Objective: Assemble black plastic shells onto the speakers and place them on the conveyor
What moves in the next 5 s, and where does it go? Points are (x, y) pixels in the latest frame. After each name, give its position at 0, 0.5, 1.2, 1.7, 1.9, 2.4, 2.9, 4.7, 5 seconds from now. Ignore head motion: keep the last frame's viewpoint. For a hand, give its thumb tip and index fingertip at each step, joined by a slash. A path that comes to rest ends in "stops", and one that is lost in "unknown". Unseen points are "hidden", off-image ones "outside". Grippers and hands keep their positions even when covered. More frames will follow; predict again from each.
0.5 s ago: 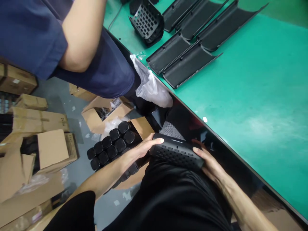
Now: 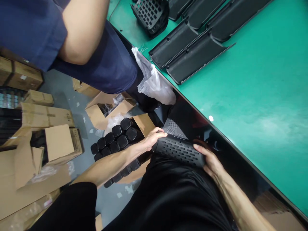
black cylindrical speaker: (179, 150) (164, 137) (184, 158) (183, 155) (183, 157) (183, 151) (182, 151) hidden hidden
curved black plastic shell: (197, 60) (197, 60) (197, 60) (197, 60) (197, 60) (197, 60) (197, 60) (197, 60) (190, 63)
left hand: (168, 134)/(164, 133) (157, 160)/(156, 124) (164, 159)/(162, 138) (166, 155)/(163, 135) (163, 159)/(163, 138) (165, 139)/(165, 132) (167, 133)/(166, 132) (172, 72)/(174, 82) (179, 79)/(176, 81)
right hand: (192, 145)/(193, 141) (189, 146)/(176, 139) (200, 171)/(202, 147) (200, 163)/(200, 145) (201, 168)/(203, 148) (198, 149)/(197, 141) (196, 145)/(193, 145) outside (200, 55)/(202, 68)

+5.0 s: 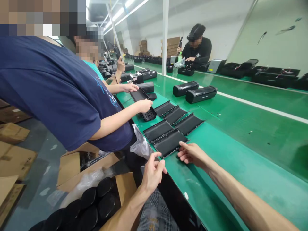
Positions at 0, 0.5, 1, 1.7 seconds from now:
curved black plastic shell: (171, 143) (190, 203) (192, 207) (202, 228)
left hand: (164, 158)/(162, 155) (164, 163)/(168, 163) (172, 190)/(175, 179) (184, 196)/(182, 191)
right hand: (176, 142)/(178, 151) (189, 182)/(202, 185) (221, 209)/(218, 207) (230, 226)/outside

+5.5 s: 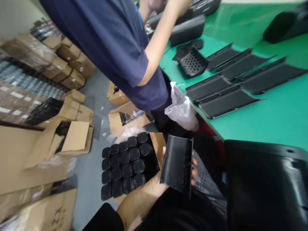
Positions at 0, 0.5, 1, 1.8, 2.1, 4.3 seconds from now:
curved black plastic shell: (178, 163) (171, 162) (182, 171) hidden hidden hidden
black cylindrical speaker: hidden hidden (206, 177) (197, 173) (194, 168) (199, 180)
left hand: (163, 147)/(191, 155) (158, 150)/(181, 154) (173, 159)/(193, 166) (184, 162)/(202, 161) (180, 156)/(193, 156) unknown

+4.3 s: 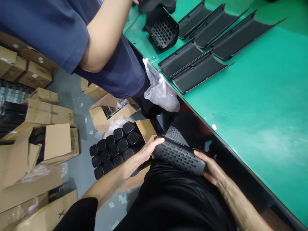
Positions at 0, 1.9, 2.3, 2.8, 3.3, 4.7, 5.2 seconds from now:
curved black plastic shell: hidden (235, 149) (230, 144) (232, 150) (234, 152) (216, 151) (222, 149)
black cylindrical speaker: (180, 157) hidden outside outside outside outside outside

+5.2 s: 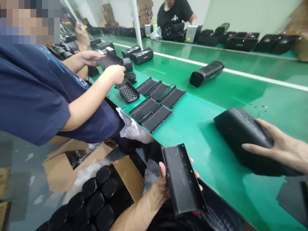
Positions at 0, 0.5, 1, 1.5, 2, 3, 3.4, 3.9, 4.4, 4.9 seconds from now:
curved black plastic shell: (183, 178) (174, 169) (168, 167) hidden hidden hidden hidden hidden (185, 204) (174, 206)
black cylindrical speaker: (230, 153) (199, 166) (183, 165) (183, 167) (188, 163) (208, 168) (208, 173) (210, 174) (200, 193) (157, 206)
left hand: (159, 165)/(191, 162) (173, 166)/(191, 147) (171, 168)/(182, 146) (175, 166)/(185, 147) (170, 152)/(175, 135) (169, 152)/(174, 129) (172, 169)/(170, 126) (179, 153)/(173, 132) (153, 183)/(156, 141) (157, 228)/(158, 187)

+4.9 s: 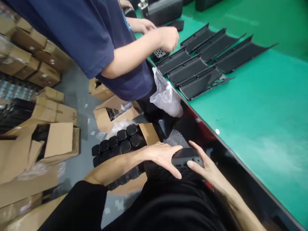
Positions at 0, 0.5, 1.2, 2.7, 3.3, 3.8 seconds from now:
curved black plastic shell: (199, 169) (186, 168) hidden (188, 161) (189, 160) (188, 166)
black cylindrical speaker: (180, 162) (187, 164) (192, 166) (188, 162) (188, 161) (191, 163)
left hand: (177, 176)/(182, 150) (173, 151)/(171, 144) (173, 161)/(170, 144) (177, 140)/(174, 145) (177, 140)/(172, 144) (169, 146)/(173, 140)
right hand: (192, 162)/(192, 142) (205, 161)/(202, 156) (208, 176)/(209, 160) (201, 157)/(198, 158) (201, 155)/(198, 159) (206, 177)/(204, 160)

